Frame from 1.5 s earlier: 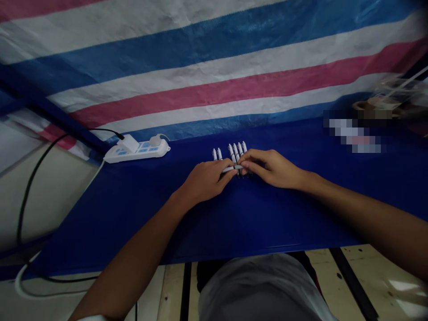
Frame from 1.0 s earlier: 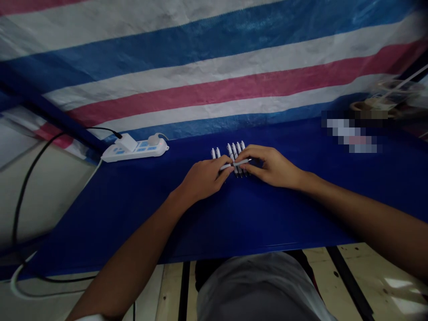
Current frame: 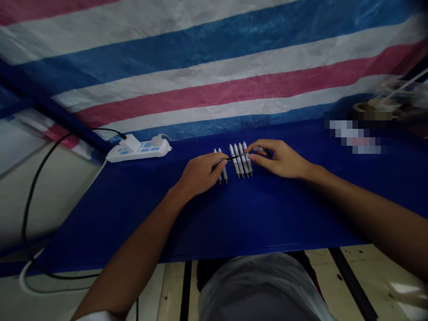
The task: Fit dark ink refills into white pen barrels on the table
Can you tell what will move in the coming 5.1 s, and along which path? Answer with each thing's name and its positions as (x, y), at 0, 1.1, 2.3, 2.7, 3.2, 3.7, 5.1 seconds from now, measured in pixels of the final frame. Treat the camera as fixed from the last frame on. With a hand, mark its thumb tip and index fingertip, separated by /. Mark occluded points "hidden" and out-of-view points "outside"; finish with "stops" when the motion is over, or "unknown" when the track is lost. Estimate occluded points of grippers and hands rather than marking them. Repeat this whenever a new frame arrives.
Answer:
white pen with gray grip: (218, 162) (214, 156) (223, 162) (234, 164) (234, 165) (234, 165) (218, 156)
left hand: (225, 161)/(229, 160) (219, 156)/(220, 155) (229, 164)/(233, 162) (235, 167)/(236, 166) (236, 168)/(237, 167) (235, 168)/(234, 166) (215, 141)/(205, 129)
right hand: (247, 156)/(243, 154) (251, 146)/(253, 153) (245, 163)/(244, 163) (245, 169)/(236, 167) (242, 166)/(237, 161) (243, 164)/(235, 157) (242, 158)/(238, 141)

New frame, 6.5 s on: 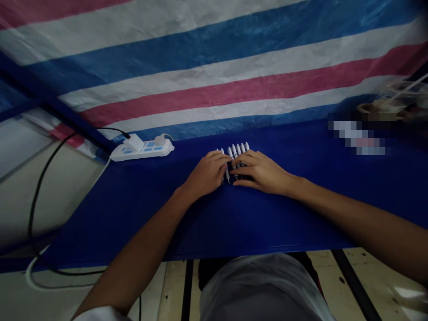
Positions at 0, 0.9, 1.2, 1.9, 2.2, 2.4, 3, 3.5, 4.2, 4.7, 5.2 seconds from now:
white pen with gray grip: (227, 170) (225, 163) (234, 152) (238, 165) (240, 169) (237, 168) (238, 164) (239, 164) (236, 164) (221, 162) (219, 160)
left hand: (226, 165)/(234, 163) (221, 165)/(226, 155) (221, 163)/(224, 148) (234, 167)/(233, 169) (236, 170)/(235, 179) (237, 171)/(235, 172) (234, 168)/(233, 168) (235, 168)/(235, 165) (235, 165)/(236, 170) (229, 162)/(229, 166) (225, 160)/(225, 165)
right hand: (233, 185)/(228, 175) (228, 179)/(222, 170) (242, 153)/(231, 151) (241, 163)/(245, 178) (245, 173)/(240, 176) (243, 169)/(236, 171) (243, 167)/(236, 164) (242, 166)/(237, 163) (241, 167)/(235, 164) (253, 158)/(238, 154) (257, 154)/(247, 150)

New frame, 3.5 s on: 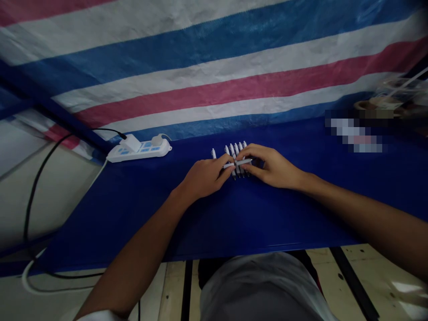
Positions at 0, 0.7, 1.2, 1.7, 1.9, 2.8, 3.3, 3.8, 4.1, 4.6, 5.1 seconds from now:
white pen with gray grip: (236, 163) (234, 164) (218, 162) (216, 160) (217, 160) (218, 160) (220, 163) (212, 157) (213, 155) (215, 155) (223, 162)
dark ink refill: hidden hidden (234, 157) (235, 154) (236, 155) (237, 155) (236, 158) (237, 146) (237, 147) (237, 149) (238, 158)
left hand: (232, 167)/(232, 165) (233, 165)/(234, 170) (227, 161)/(226, 166) (222, 160)/(223, 164) (223, 161)/(225, 163) (225, 160)/(226, 164) (228, 162)/(228, 167) (219, 156)/(217, 155) (219, 155)/(217, 155) (221, 155)/(220, 155) (229, 162)/(233, 161)
right hand: (239, 166)/(234, 163) (238, 167)/(232, 164) (250, 157)/(235, 153) (255, 153)/(245, 149) (253, 155)/(245, 152) (249, 150)/(247, 152) (245, 158)/(242, 158) (252, 144)/(251, 148) (252, 142)/(253, 148) (251, 144)/(253, 153) (248, 151)/(244, 156)

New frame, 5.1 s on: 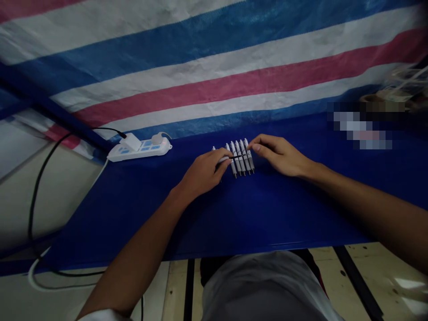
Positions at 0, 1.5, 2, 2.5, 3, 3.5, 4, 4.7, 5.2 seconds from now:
white pen with gray grip: (224, 160) (239, 163) (237, 162) (237, 163) (236, 165) (228, 150) (222, 159) (223, 161) (226, 157)
left hand: (230, 160)/(234, 159) (238, 165)/(238, 164) (237, 164)/(236, 162) (238, 165)/(237, 163) (240, 167)/(240, 164) (227, 147)/(220, 132) (219, 137)/(209, 131) (223, 148)/(217, 135) (224, 159)/(229, 157)
right hand: (249, 148)/(245, 154) (244, 163)/(239, 154) (245, 160)/(237, 150) (245, 160)/(238, 155) (243, 167)/(249, 174) (246, 152)/(254, 171) (246, 153)/(252, 164) (233, 189)/(223, 177) (231, 181)/(225, 173)

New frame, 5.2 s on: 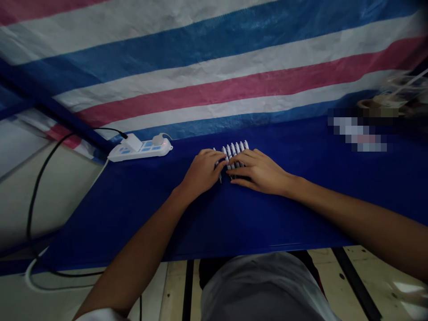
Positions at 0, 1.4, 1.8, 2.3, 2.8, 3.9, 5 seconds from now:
white pen with gray grip: (220, 177) (220, 177) (220, 177) (220, 177) (217, 166) (239, 172) (237, 164)
left hand: (225, 161)/(229, 158) (226, 166)/(233, 160) (226, 165)/(233, 159) (227, 165)/(233, 159) (208, 165)/(223, 160) (235, 174)/(230, 182) (235, 169)/(234, 170)
right hand: (231, 182)/(226, 175) (237, 180)/(232, 159) (238, 183)/(233, 156) (246, 181)/(238, 152) (245, 177)/(239, 149) (241, 176)/(244, 177) (243, 166)/(236, 163)

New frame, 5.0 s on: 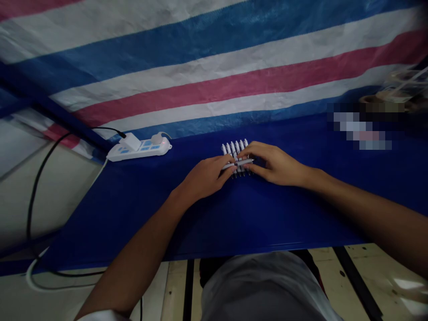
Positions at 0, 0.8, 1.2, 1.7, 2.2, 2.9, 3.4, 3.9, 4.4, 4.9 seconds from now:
white pen with gray grip: (237, 163) (217, 159) (217, 160) (222, 161) (213, 152) (229, 161) (226, 162) (231, 165) (235, 167) (236, 167)
dark ink refill: hidden (235, 154) (235, 153) (237, 158) (238, 146) (240, 159) (238, 160) (240, 163) hidden hidden
left hand: (235, 167)/(234, 168) (223, 159)/(227, 163) (222, 159)/(226, 163) (227, 162)/(234, 160) (218, 153)/(219, 151) (232, 164)/(237, 158) (230, 164)/(232, 161) (233, 167)/(234, 166) (238, 170)/(236, 171) (237, 171)/(236, 171)
right hand: (243, 165)/(236, 162) (252, 153)/(245, 152) (254, 145)/(246, 146) (246, 158)/(243, 159) (253, 143)/(253, 148) (243, 161)/(240, 162) (247, 162)/(242, 162) (244, 169)/(237, 167) (242, 169)/(239, 168) (243, 167)/(237, 160)

